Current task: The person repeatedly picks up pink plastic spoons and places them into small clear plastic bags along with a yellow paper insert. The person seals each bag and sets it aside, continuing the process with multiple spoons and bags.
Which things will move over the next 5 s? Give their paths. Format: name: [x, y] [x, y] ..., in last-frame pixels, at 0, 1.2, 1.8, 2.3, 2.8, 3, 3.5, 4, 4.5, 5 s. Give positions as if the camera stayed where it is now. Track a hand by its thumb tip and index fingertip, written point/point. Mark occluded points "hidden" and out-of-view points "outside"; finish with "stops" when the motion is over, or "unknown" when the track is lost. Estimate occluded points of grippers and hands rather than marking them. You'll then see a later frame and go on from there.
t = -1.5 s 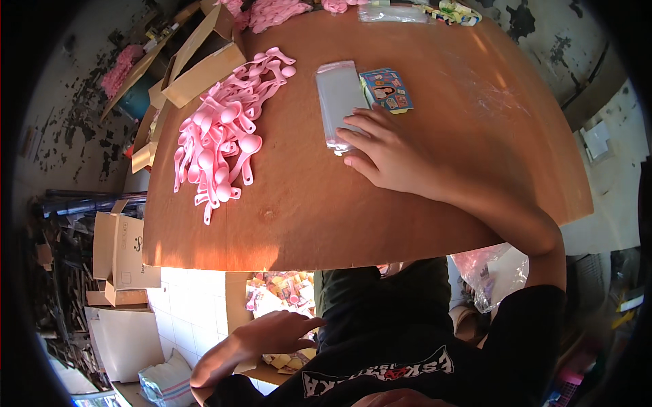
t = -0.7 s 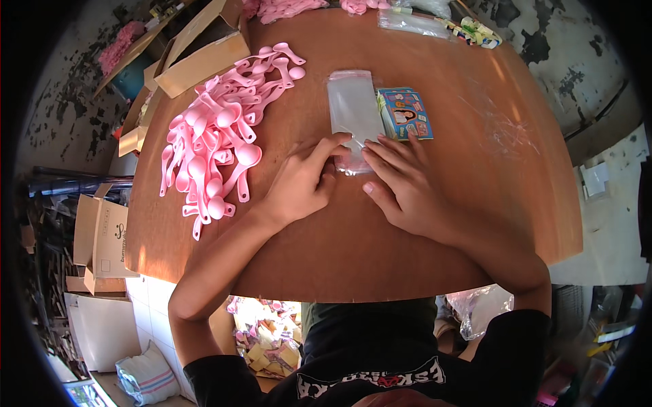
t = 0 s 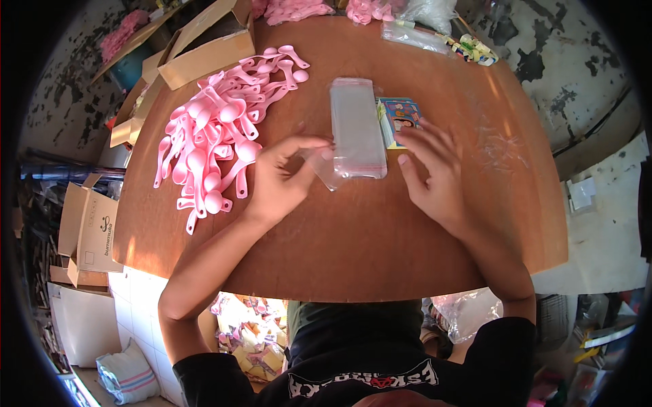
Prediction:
clear plastic bag: [324, 166] [324, 190] [328, 217] [340, 221] [359, 214] [362, 213] [351, 223] [353, 224] [366, 223] [362, 219]
yellow-backed printed paper insert: [401, 119] [411, 119] [381, 164] [341, 217] [351, 214] [355, 208] [341, 229] [338, 239] [347, 246] [343, 246]
left hand: [330, 157]/[330, 149] [324, 160]/[331, 161] [351, 188]/[355, 186] [362, 207]/[363, 201] [367, 200]/[374, 181] [362, 197]/[369, 183] [368, 199]/[374, 181] [372, 207]/[379, 182] [377, 212]/[384, 178] [370, 209]/[379, 166]
right hand: [401, 163]/[395, 143] [435, 132]/[435, 122] [416, 152]/[413, 140] [379, 208]/[373, 199] [390, 196]/[379, 185] [393, 191]/[383, 182] [385, 221]/[373, 198] [389, 224]/[374, 206] [385, 131]/[377, 121] [302, 103]/[304, 80]

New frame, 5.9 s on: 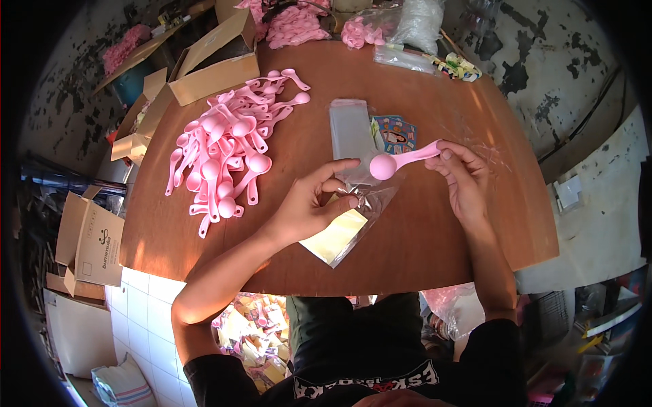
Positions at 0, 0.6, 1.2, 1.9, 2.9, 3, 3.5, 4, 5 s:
clear plastic bag: [352, 218] [355, 214] [360, 214] [365, 154] [348, 244] [349, 244] [352, 242] [357, 214] [362, 170]
yellow-backed printed paper insert: [334, 233] [334, 235] [344, 230] [341, 164] [331, 260] [331, 260] [329, 258] [338, 242] [359, 194]
pink plastic spoon: [404, 159] [380, 187] [377, 196] [352, 162] [358, 230] [359, 232] [359, 237] [356, 211] [360, 177]
left hand: [353, 204]/[354, 165] [356, 212]/[357, 170] [362, 217]/[363, 169] [342, 185]/[329, 138] [361, 212]/[371, 185] [362, 214]/[371, 185] [363, 215]/[378, 195] [352, 186]/[357, 163] [364, 201]/[350, 152]
right hand: [449, 152]/[439, 143] [418, 177]/[410, 166] [417, 196]/[405, 180] [400, 157]/[386, 109] [380, 190]/[384, 187] [382, 190]/[386, 188] [398, 193]/[404, 190] [491, 148]/[488, 138] [376, 135]/[375, 134]

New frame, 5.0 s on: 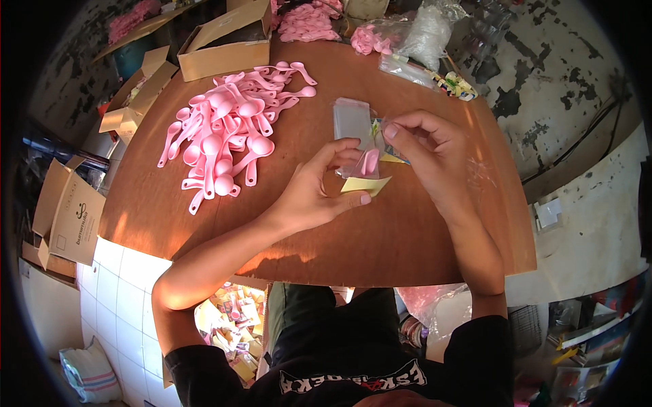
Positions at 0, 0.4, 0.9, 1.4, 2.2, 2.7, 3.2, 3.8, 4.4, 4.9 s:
clear plastic bag: [371, 163] [374, 172] [361, 202] [361, 199] [357, 204] [357, 200] [365, 201] hidden hidden hidden
yellow-backed printed paper insert: [365, 185] [362, 195] [359, 216] [360, 214] [354, 216] [356, 212] [363, 213] hidden hidden hidden
pink plastic spoon: [369, 168] [369, 169] [361, 187] [358, 183] [355, 185] [354, 179] [362, 180] hidden hidden hidden
clear plastic bag: [352, 124] [352, 124] [352, 124] [352, 124] [352, 124] [352, 124] [352, 124] [352, 124] [358, 139] [359, 139]
left hand: [367, 193]/[359, 145] [363, 197]/[363, 171] [351, 172]/[355, 166] [345, 165]/[352, 160] [331, 173]/[348, 172] [346, 187]/[349, 169] [343, 203]/[350, 177] [254, 338]/[253, 313] [340, 167]/[344, 157] [329, 161]/[341, 143]
right hand: [390, 131]/[389, 130] [396, 163]/[388, 155] [381, 176]/[375, 168] [386, 170]/[380, 163] [386, 182]/[376, 177] [376, 188]/[374, 171] [388, 175]/[382, 160] [359, 191]/[357, 173] [351, 196]/[354, 170] [364, 187]/[360, 166]

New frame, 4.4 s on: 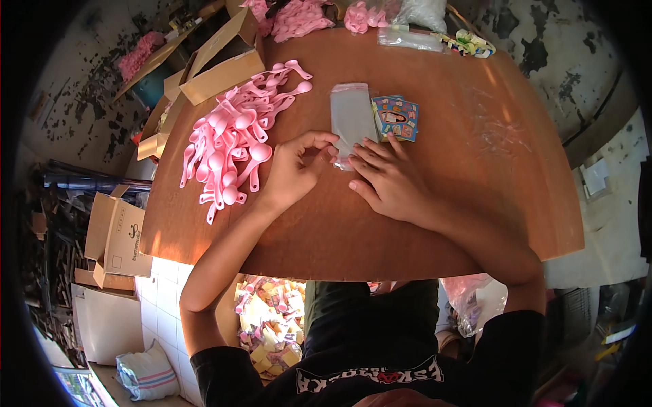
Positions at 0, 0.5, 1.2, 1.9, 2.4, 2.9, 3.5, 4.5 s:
clear plastic bag: [354, 124] [357, 124] [356, 147] [362, 167] [361, 158] [356, 155] [356, 179] [357, 176]
yellow-backed printed paper insert: [396, 118] [396, 118] [396, 118] [396, 118] [396, 115] [416, 105] [390, 139] [368, 168]
left hand: [337, 158]/[340, 147] [330, 153]/[338, 132] [340, 164]/[352, 150] [354, 172]/[356, 164] [347, 166]/[350, 161] [342, 157]/[347, 156] [349, 176]/[355, 171] [358, 169]/[362, 159]
right hand: [357, 184]/[358, 157] [369, 174]/[360, 152] [369, 175]/[360, 168] [369, 176]/[368, 172] [398, 145]/[395, 129] [442, 112]/[441, 105] [418, 127]/[417, 120] [390, 152]/[388, 142]

